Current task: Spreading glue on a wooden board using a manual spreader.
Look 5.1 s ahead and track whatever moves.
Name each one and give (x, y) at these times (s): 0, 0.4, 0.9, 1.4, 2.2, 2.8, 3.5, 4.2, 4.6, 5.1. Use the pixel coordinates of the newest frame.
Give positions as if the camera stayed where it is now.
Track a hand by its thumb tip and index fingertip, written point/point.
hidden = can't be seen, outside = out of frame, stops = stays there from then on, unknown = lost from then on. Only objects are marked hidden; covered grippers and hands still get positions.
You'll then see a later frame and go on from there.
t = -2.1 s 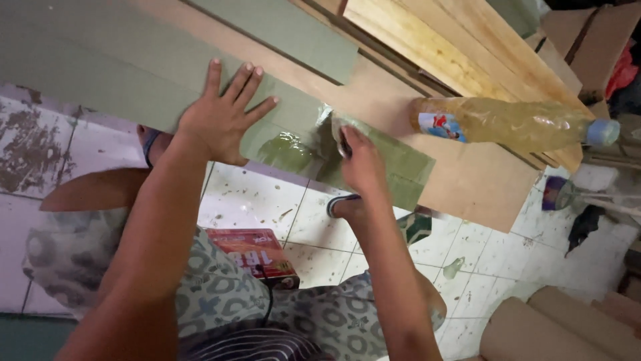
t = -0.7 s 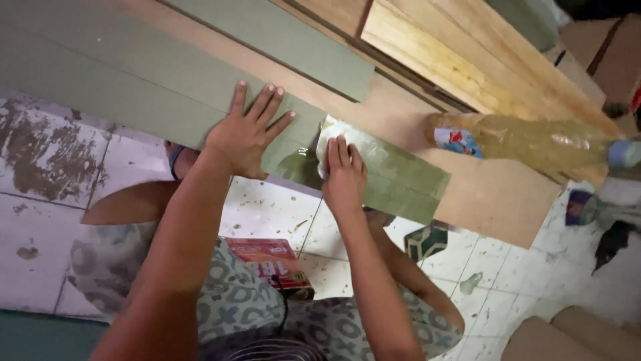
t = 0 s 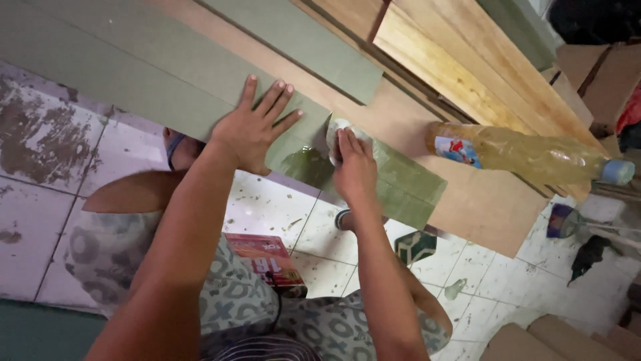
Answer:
white flat glue spreader: (342, 137) (308, 175) (311, 169) (341, 185) (375, 160) (360, 148) (362, 192) (382, 208) (444, 267) (459, 251)
left hand: (269, 172)/(298, 114) (273, 174)/(300, 111) (230, 156)/(263, 88) (238, 166)/(261, 91) (247, 174)/(268, 92) (238, 167)/(263, 90) (231, 169)/(267, 86) (230, 167)/(274, 99) (327, 208)/(362, 146) (336, 205)/(366, 153)
right hand: (343, 165)/(340, 134) (328, 197)/(311, 172) (324, 195)/(312, 159) (343, 235)/(341, 184) (379, 185)/(379, 155) (363, 174)/(358, 144) (351, 228)/(365, 189) (387, 219)/(389, 206) (439, 283)/(435, 275) (453, 258)/(457, 245)

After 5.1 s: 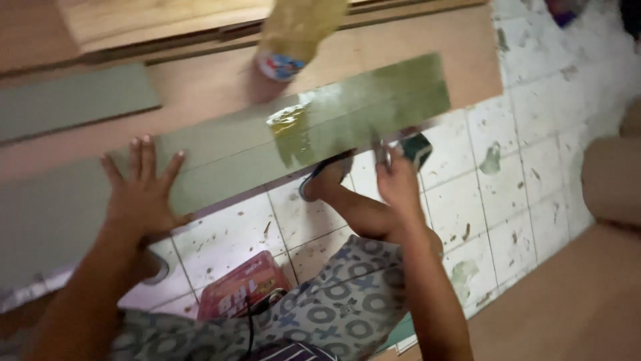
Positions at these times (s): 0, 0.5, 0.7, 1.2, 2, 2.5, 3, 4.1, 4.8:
white flat glue spreader: (383, 152) (270, 157) (266, 178) (269, 152) (281, 138) (269, 121) (225, 165) (252, 142) (244, 192)
left hand: (206, 216)/(185, 150) (170, 222)/(160, 158) (166, 222)/(159, 160) (144, 223)/(140, 162) (154, 227)/(148, 162) (152, 225)/(145, 161) (149, 229)/(135, 162) (154, 230)/(141, 161) (155, 227)/(136, 161)
right hand: (380, 165)/(379, 147) (280, 190)/(271, 155) (271, 192)/(265, 171) (279, 174)/(265, 158) (282, 180)/(283, 136) (266, 129)/(271, 131) (240, 190)/(214, 165) (264, 168)/(243, 142) (273, 204)/(247, 188)

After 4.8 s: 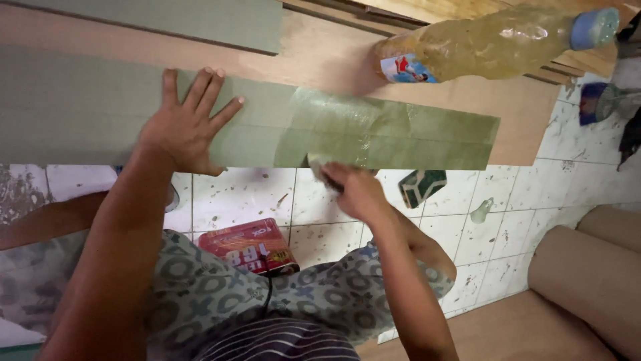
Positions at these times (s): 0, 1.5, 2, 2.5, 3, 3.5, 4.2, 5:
white flat glue spreader: (322, 169) (381, 148) (353, 170) (410, 125) (446, 124) (362, 117) (234, 121) (342, 143)
left hand: (226, 168)/(240, 99) (231, 174)/(245, 99) (227, 173)/(242, 97) (228, 172)/(242, 98) (229, 175)/(243, 99) (227, 171)/(232, 92) (169, 171)/(159, 81) (161, 181)/(164, 89)
right hand: (345, 191)/(324, 166) (402, 161)/(378, 137) (358, 179)/(348, 168) (414, 154)/(408, 122) (442, 140)/(439, 135) (358, 127)/(359, 125) (244, 150)/(237, 118) (346, 163)/(340, 144)

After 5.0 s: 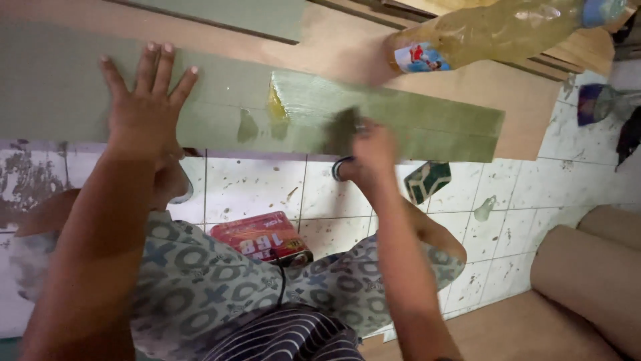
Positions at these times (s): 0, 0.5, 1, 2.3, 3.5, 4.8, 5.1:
white flat glue spreader: (358, 124) (277, 96) (259, 164) (250, 95) (281, 92) (313, 94) (337, 126)
left hand: (187, 159)/(196, 68) (192, 155)/(195, 63) (183, 148)/(195, 62) (172, 148)/(189, 63) (174, 150)/(191, 61) (180, 152)/(191, 60) (177, 155)/(190, 62)
right hand: (362, 143)/(355, 126) (299, 113)/(282, 88) (284, 175)/(255, 153) (259, 114)/(244, 84) (281, 114)/(276, 88) (307, 152)/(311, 88) (326, 158)/(325, 108)

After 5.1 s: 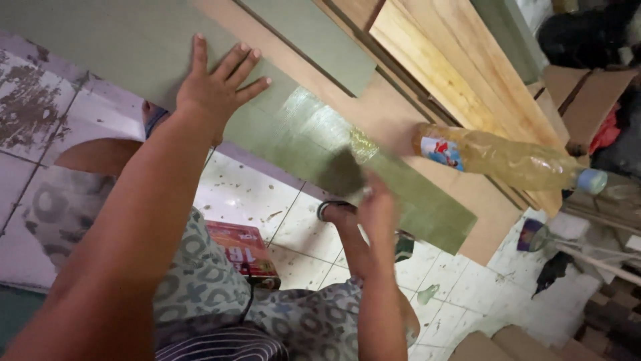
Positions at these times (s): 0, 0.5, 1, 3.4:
white flat glue spreader: (367, 183) (342, 156) (303, 227) (243, 130)
right hand: (348, 205)/(361, 163) (354, 183)/(341, 151) (316, 245)/(311, 234) (230, 171)/(232, 154)

